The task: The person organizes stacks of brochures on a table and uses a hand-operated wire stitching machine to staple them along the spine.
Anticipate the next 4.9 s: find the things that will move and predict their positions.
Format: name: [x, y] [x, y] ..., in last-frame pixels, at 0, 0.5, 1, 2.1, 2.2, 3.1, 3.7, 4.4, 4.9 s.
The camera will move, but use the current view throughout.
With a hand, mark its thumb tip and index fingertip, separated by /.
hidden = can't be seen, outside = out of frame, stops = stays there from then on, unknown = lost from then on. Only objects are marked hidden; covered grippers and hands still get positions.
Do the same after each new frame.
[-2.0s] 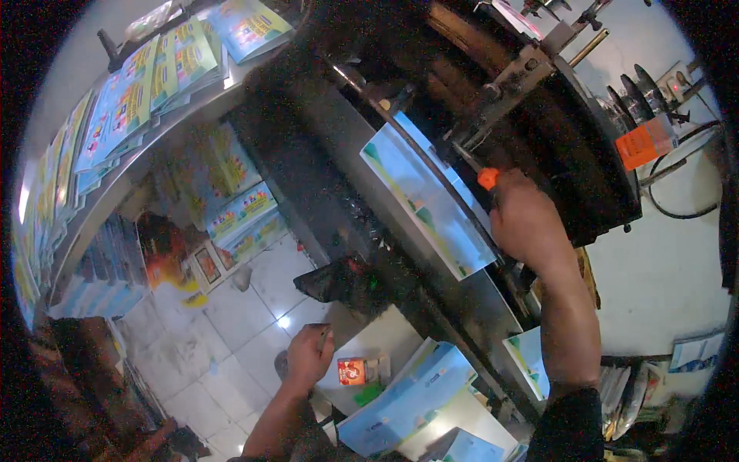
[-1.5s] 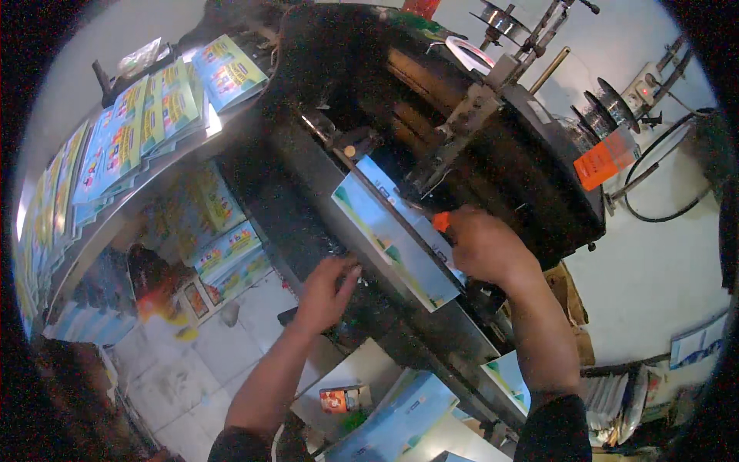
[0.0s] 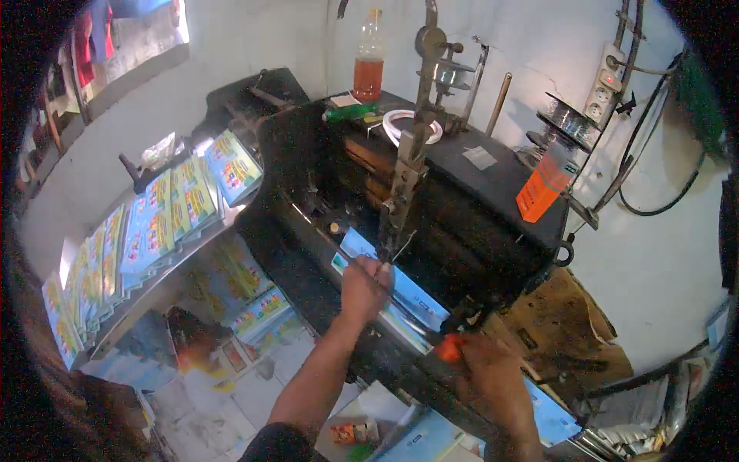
orange-handled pliers: [446, 346] [458, 408] [466, 414] [450, 414] [451, 414] [454, 414] [455, 418] [468, 428] [439, 414]
left hand: [386, 267]/[379, 274] [362, 256]/[372, 261] [349, 256]/[357, 263] [361, 290]/[361, 294] [363, 291]/[362, 294] [359, 301]/[356, 304] [361, 307]/[357, 310] [373, 313]/[368, 316] [374, 318]/[372, 315]
right hand: [458, 367]/[457, 343] [471, 421]/[460, 398] [475, 428]/[466, 410] [461, 426]/[453, 415] [463, 426]/[455, 415] [463, 426]/[457, 419] [466, 433]/[458, 416] [461, 432]/[457, 427] [422, 427]/[427, 414]

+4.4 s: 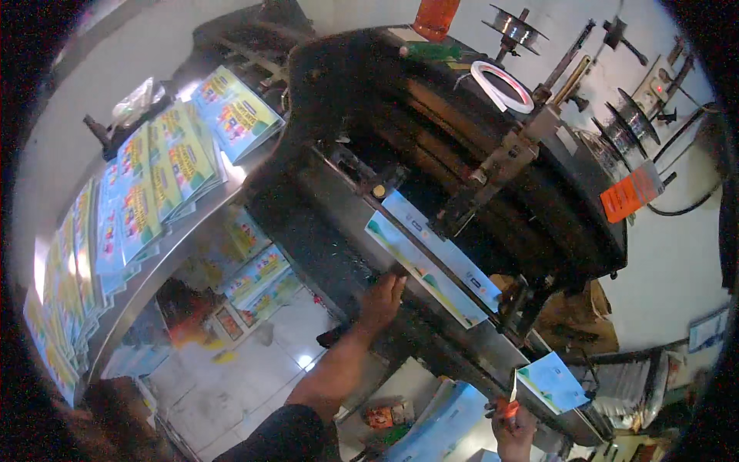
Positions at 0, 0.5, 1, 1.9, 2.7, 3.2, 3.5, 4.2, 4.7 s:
orange-handled pliers: [510, 407] [486, 395] [483, 398] [494, 255] [473, 280] [465, 261] [460, 263] [459, 272] [490, 266]
left hand: [404, 283]/[396, 285] [401, 286]/[397, 283] [391, 286]/[385, 284] [382, 299]/[377, 297] [382, 338]/[377, 328] [376, 342]/[367, 344] [371, 330]/[369, 325] [412, 262]/[420, 256] [417, 261]/[422, 251]
right hand: [505, 411]/[499, 406] [469, 409]/[473, 395] [472, 414]/[470, 397] [502, 290]/[507, 264] [497, 301]/[487, 276] [484, 282]/[473, 266] [473, 280]/[470, 267] [473, 285]/[464, 276] [498, 286]/[499, 269]

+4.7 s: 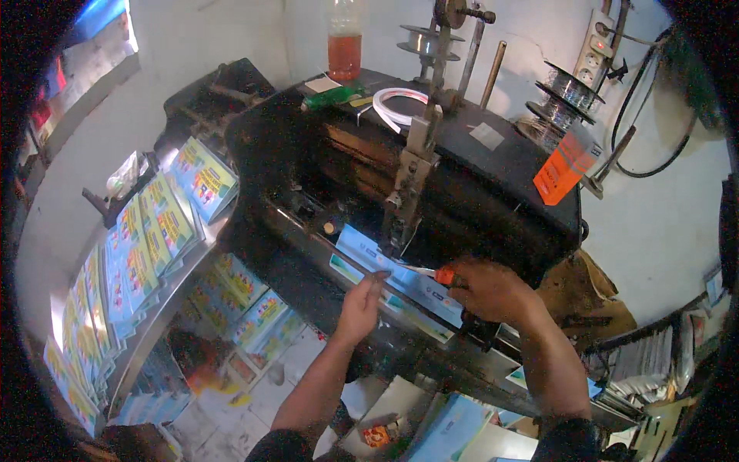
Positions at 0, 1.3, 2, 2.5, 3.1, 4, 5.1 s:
orange-handled pliers: [442, 276] [405, 254] [415, 257] [429, 276] [440, 261] [435, 258] [431, 259]
left hand: [377, 284]/[383, 274] [371, 313]/[376, 298] [358, 302]/[370, 295] [315, 365]/[313, 357] [331, 398]/[316, 383] [389, 333]/[381, 298] [422, 295]/[392, 255]
right hand: [452, 294]/[455, 277] [414, 268]/[425, 244] [413, 272]/[424, 257] [439, 291]/[439, 271] [440, 279]/[456, 267] [443, 277]/[450, 265] [444, 277]/[447, 267]

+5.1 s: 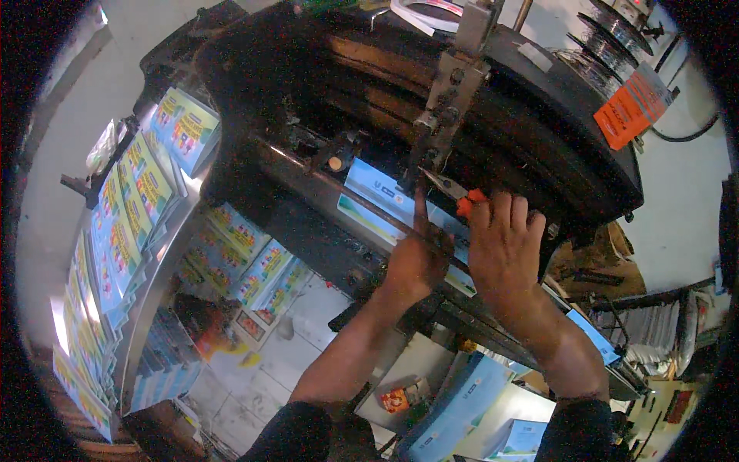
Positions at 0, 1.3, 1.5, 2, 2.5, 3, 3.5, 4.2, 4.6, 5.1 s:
orange-handled pliers: [465, 201] [462, 202] [459, 199] [461, 200] [461, 202] [462, 204] [478, 213] [418, 304] [401, 238] [408, 243]
left hand: [448, 242]/[413, 195] [451, 231]/[405, 186] [452, 230]/[411, 184] [453, 230]/[409, 186] [455, 230]/[408, 186] [455, 227]/[408, 181] [450, 222]/[411, 175] [363, 381]/[358, 381] stops
right hand: [481, 224]/[485, 211] [474, 226]/[480, 207] [476, 226]/[478, 201] [471, 225]/[479, 207] [470, 225]/[477, 206] [472, 224]/[477, 209] [488, 241]/[492, 213] [423, 325]/[414, 304] [408, 253]/[398, 232] [394, 244]/[394, 246]

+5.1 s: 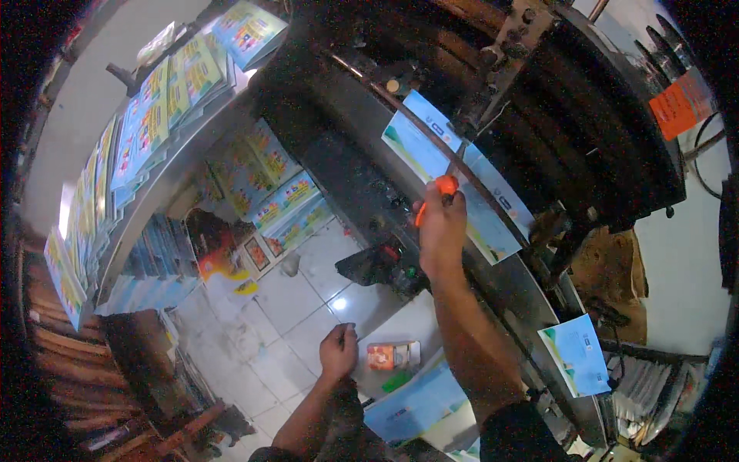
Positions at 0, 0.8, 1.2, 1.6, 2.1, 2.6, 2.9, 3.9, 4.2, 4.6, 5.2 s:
orange-handled pliers: [443, 188] [422, 214] [424, 218] [419, 214] [416, 227] [382, 326] [439, 309] [425, 319] [408, 322] stops
left hand: [350, 331]/[351, 330] [352, 330]/[351, 329] [354, 334]/[354, 336] [353, 330]/[354, 334] [353, 330]/[354, 332] [355, 330]/[355, 331] [357, 331]/[352, 335] [422, 326]/[426, 300] [393, 332]/[395, 302] [290, 379]/[278, 359] outside
right hand: [430, 183]/[428, 189] [424, 213]/[414, 210] [426, 216]/[419, 212] [426, 210]/[415, 209] [418, 226]/[410, 225] [392, 341]/[394, 332] [440, 335]/[443, 320] [520, 389]/[526, 375] [526, 424]/[543, 407] outside/[487, 455] outside/[492, 455]

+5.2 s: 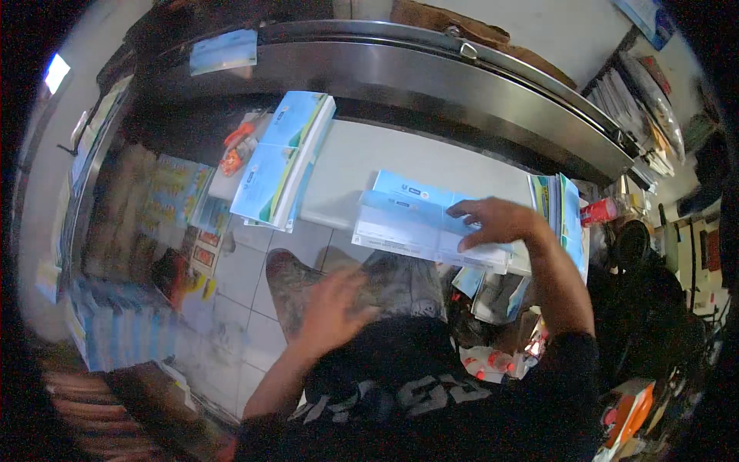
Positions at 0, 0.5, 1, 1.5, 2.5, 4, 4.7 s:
blue folded brochure: [433, 226] [443, 173] outside [366, 44] [366, 44] [366, 44] hidden
blue folded brochure: hidden [432, 219] [432, 219] [432, 219] [524, 86] [391, 47] [391, 47]
blue folded brochure: hidden hidden hidden hidden hidden [435, 217] [529, 54]
left hand: [372, 309]/[361, 278] [436, 285]/[438, 245] [359, 296]/[358, 272] [346, 296]/[343, 276] [349, 291]/[345, 277] stops
right hand: [463, 245]/[452, 214] [467, 169]/[465, 150] [383, 7]/outside [437, 244]/[436, 189] [541, 135]/[533, 114] [465, 229]/[467, 190] [589, 83]/[583, 61]

